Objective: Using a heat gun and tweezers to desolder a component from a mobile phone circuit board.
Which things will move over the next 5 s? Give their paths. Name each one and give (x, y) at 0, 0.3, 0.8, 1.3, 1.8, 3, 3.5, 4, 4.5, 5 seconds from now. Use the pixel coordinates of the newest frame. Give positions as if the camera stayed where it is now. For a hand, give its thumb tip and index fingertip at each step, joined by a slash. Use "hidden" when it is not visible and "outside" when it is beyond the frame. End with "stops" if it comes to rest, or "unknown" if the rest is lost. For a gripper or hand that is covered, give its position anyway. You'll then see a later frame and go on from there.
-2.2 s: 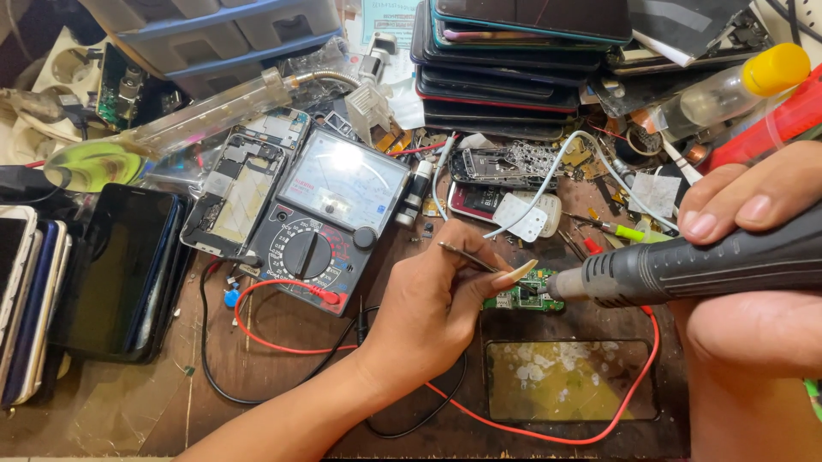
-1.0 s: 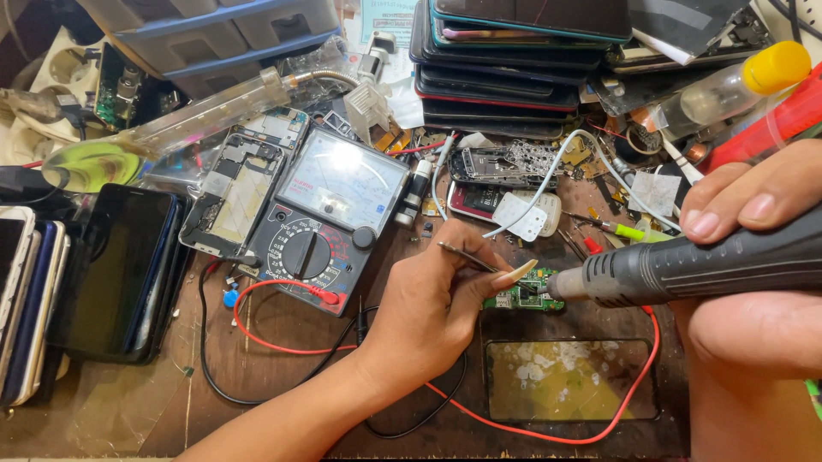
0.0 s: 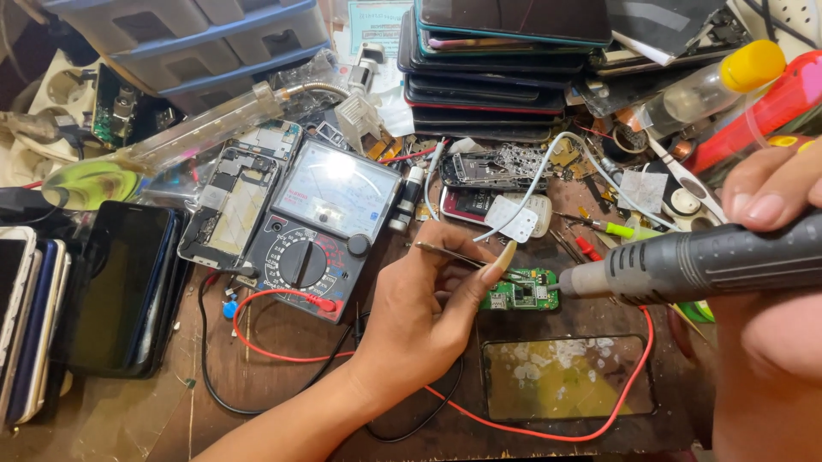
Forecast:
black heat gun: hidden (746, 240) (726, 264) (711, 267) (719, 264) (727, 261) (722, 265) stops

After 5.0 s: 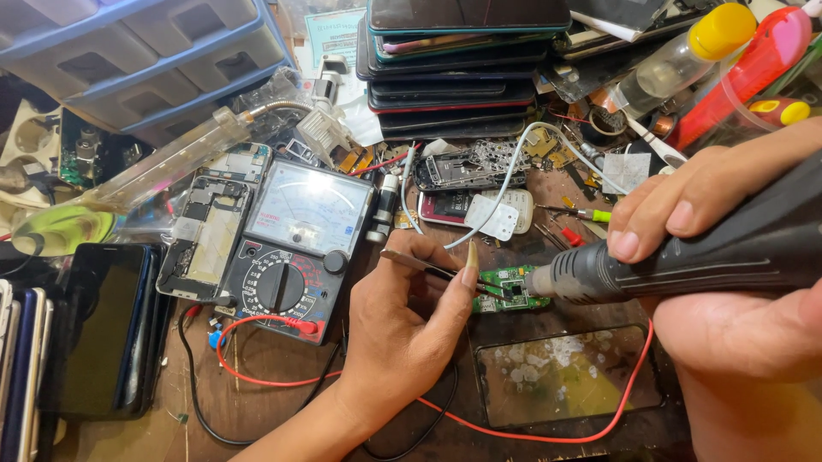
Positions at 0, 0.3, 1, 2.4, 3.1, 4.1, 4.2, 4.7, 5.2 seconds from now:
black heat gun: (681, 255) (678, 260) (665, 264) (639, 272) (638, 271) (638, 277) (639, 277) (670, 263) (713, 246)
right hand: outside/(701, 217) outside/(696, 223) (808, 293)/(689, 226) (682, 322)/(694, 227) (748, 335)/(689, 235) (765, 309)/(684, 238) (764, 299)/(682, 235) (811, 293)/(692, 223) outside/(703, 210)

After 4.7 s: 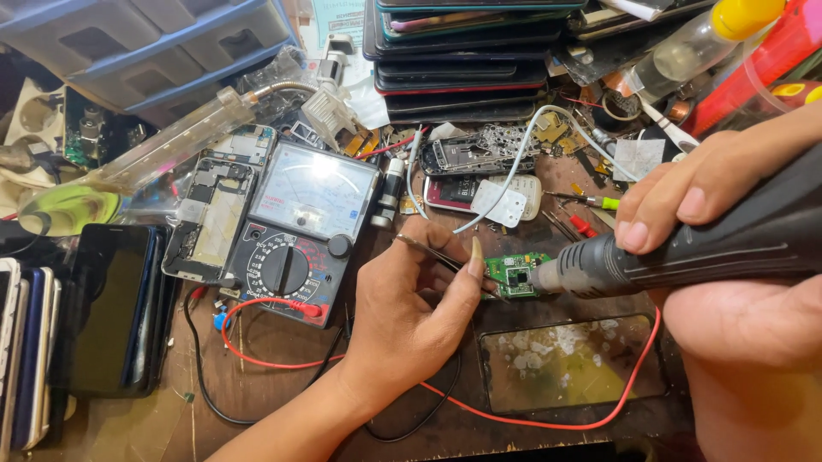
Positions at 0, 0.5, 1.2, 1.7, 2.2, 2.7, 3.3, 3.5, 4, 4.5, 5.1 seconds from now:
black heat gun: (683, 248) (730, 229) (773, 212) (799, 211) (783, 210) (765, 213) (753, 215) (749, 216) (750, 218) (745, 222) (746, 224)
metal tweezers: (446, 261) (451, 264) (453, 263) (434, 255) stops
left hand: (478, 260)/(465, 259) (487, 260)/(465, 268) (486, 261)/(464, 268) (473, 250)/(452, 253) (465, 247)/(445, 246) (471, 248)/(446, 245) stops
right hand: outside/(707, 207) outside/(720, 194) outside/(776, 98) outside outside/(821, 69) outside/(809, 69) outside outside outside outside outside/(732, 173)

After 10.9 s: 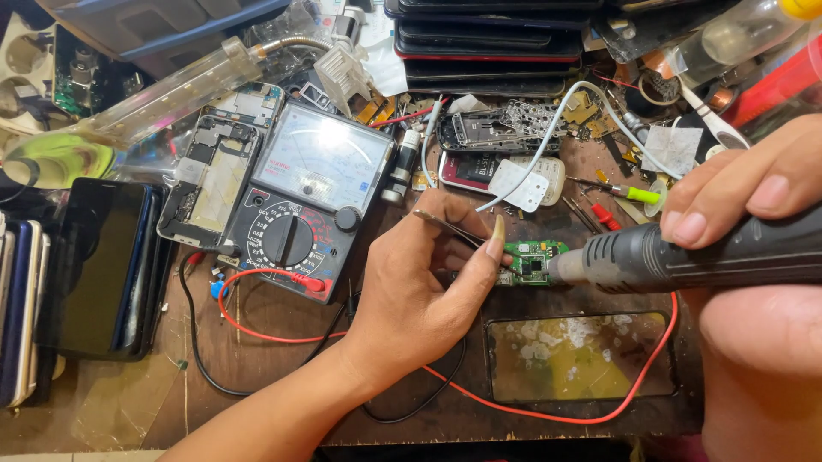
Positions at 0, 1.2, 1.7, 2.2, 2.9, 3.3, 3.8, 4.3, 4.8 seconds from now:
black heat gun: (691, 253) (688, 245) (687, 249) (721, 242) (765, 236) (764, 225) (760, 242) (753, 239) (754, 228)
right hand: outside/(754, 198) outside/(757, 195) outside/(755, 196) outside/(777, 198) outside/(770, 187) outside/(773, 191) outside/(766, 198) outside/(768, 192) outside/(774, 190)

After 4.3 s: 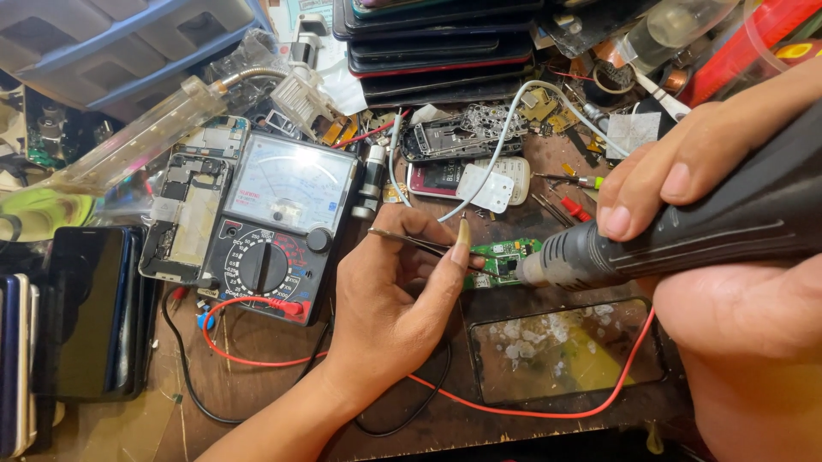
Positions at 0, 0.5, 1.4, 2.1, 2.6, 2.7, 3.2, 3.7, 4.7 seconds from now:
right hand: outside/(699, 178) outside/(706, 175) outside/(707, 178) outside/(704, 175) outside/(705, 181) outside/(700, 184) outside/(704, 174) outside/(704, 175) (811, 231)/(695, 176)

